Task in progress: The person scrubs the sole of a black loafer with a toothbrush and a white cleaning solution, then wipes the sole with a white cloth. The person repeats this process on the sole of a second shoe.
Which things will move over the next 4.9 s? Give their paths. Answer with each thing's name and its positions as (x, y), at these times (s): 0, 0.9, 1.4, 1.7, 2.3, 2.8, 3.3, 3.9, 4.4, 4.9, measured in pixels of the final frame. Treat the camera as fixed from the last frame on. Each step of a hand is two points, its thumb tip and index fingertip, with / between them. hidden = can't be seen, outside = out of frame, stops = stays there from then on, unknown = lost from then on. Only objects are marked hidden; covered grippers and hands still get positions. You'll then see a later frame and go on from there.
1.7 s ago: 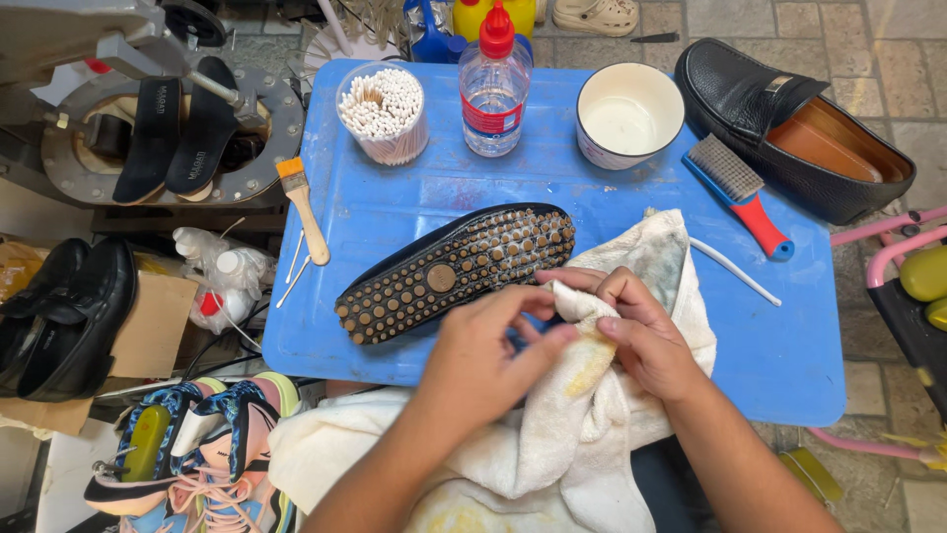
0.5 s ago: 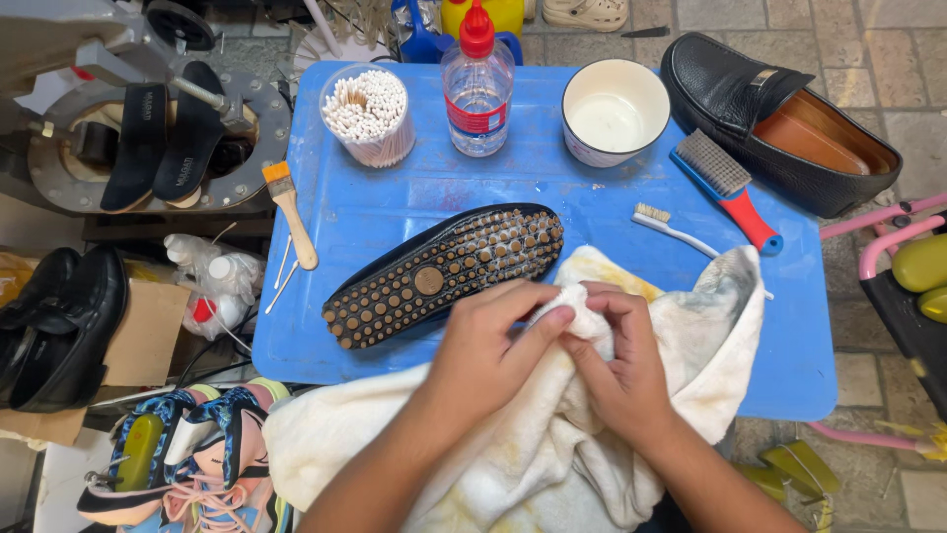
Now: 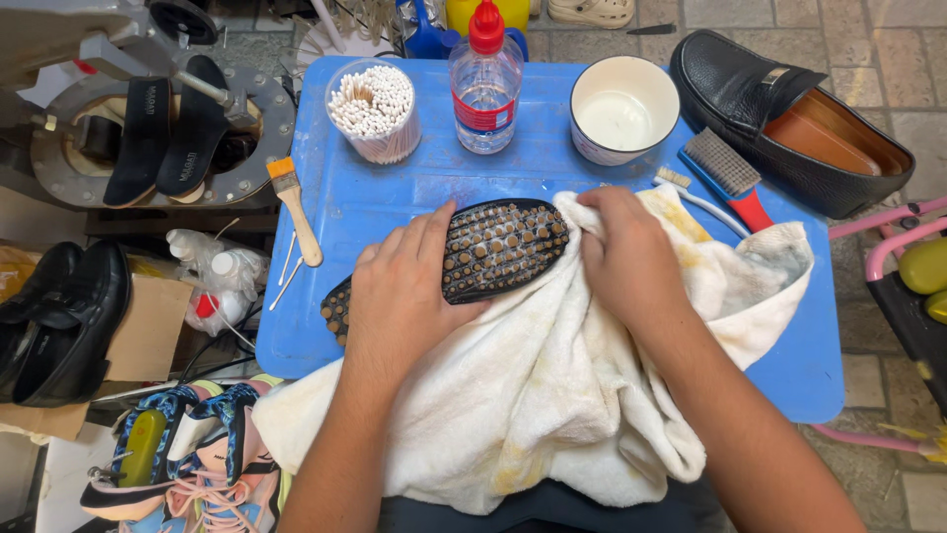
white stained cloth: (547, 370) (538, 375) (551, 385) (540, 385) (536, 375) (524, 377) (527, 387) (527, 386) (528, 389) (521, 384)
black loafer with brown studded sole: (447, 269) (439, 274) (437, 267) (437, 278) (424, 274) stops
left hand: (485, 311)/(444, 199) (481, 312)/(443, 208) (459, 317)/(429, 203) (459, 329)/(440, 215) (449, 310)/(437, 207) (456, 310)/(437, 207) stops
right hand: (587, 235)/(583, 200) (570, 253)/(572, 216) (583, 273)/(589, 244) (576, 290)/(575, 254) (536, 243)/(536, 222) (555, 251)/(556, 231) (537, 277)/(540, 252) (522, 263)/(533, 245) (524, 287)/(539, 274) (508, 267)/(521, 254)

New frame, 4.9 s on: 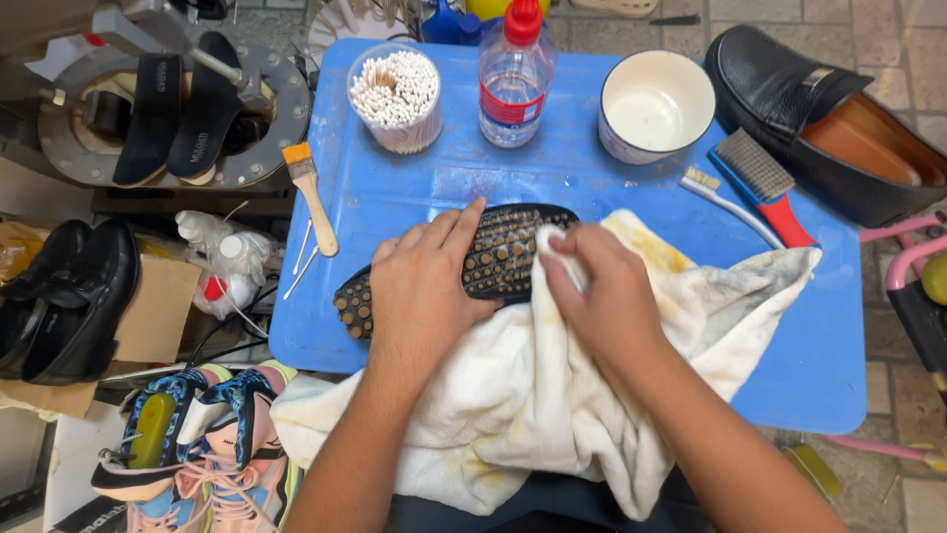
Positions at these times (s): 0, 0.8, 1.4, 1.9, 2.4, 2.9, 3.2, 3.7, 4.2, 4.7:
white stained cloth: (555, 385) (549, 391) (554, 393) (593, 406) (632, 425) (681, 434) (685, 433) (688, 432) (623, 389) (624, 432)
left hand: (496, 308)/(477, 200) (498, 313)/(478, 199) (499, 311)/(477, 199) (553, 321)/(557, 286) (538, 468)/(551, 449) (637, 475)/(625, 422) (598, 519)/(614, 499) outside/(656, 460) (545, 317)/(537, 302) (585, 333)/(576, 315)
right hand: (545, 266)/(559, 253) (548, 266)/(563, 258) (543, 290)/(554, 268) (693, 386)/(713, 376) (725, 398)/(750, 374) (765, 418)/(812, 423) (771, 388)/(830, 401) (752, 355)/(795, 338) (716, 376)/(727, 342) (694, 389)/(685, 385)

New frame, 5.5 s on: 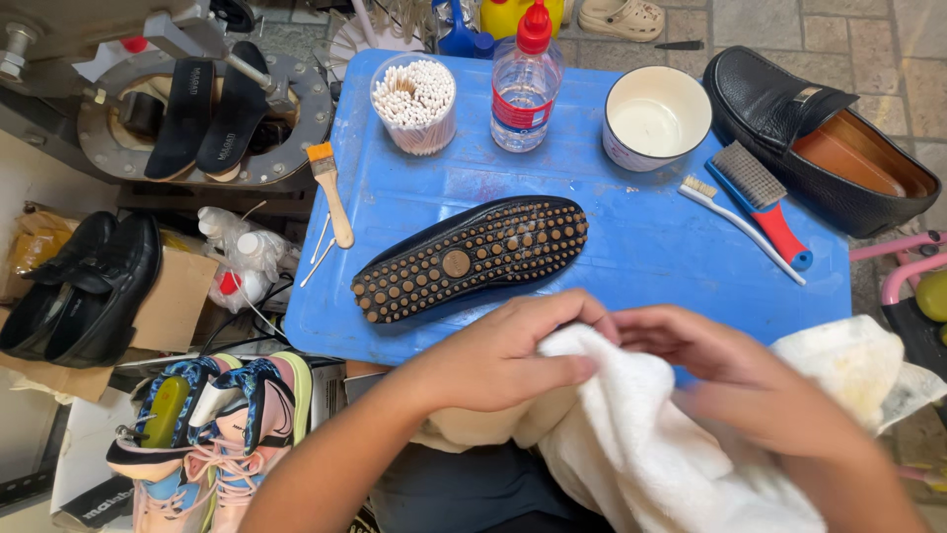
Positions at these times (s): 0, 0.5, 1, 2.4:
white stained cloth: (651, 429) (672, 396) (638, 430) (577, 380)
left hand: (584, 374)/(600, 338) (549, 340)/(530, 328) (584, 296)/(571, 291) (495, 306)/(471, 207)
right hand: (676, 429)/(626, 335) (768, 287)/(742, 272) (571, 360)/(591, 311) (527, 199)/(545, 189)

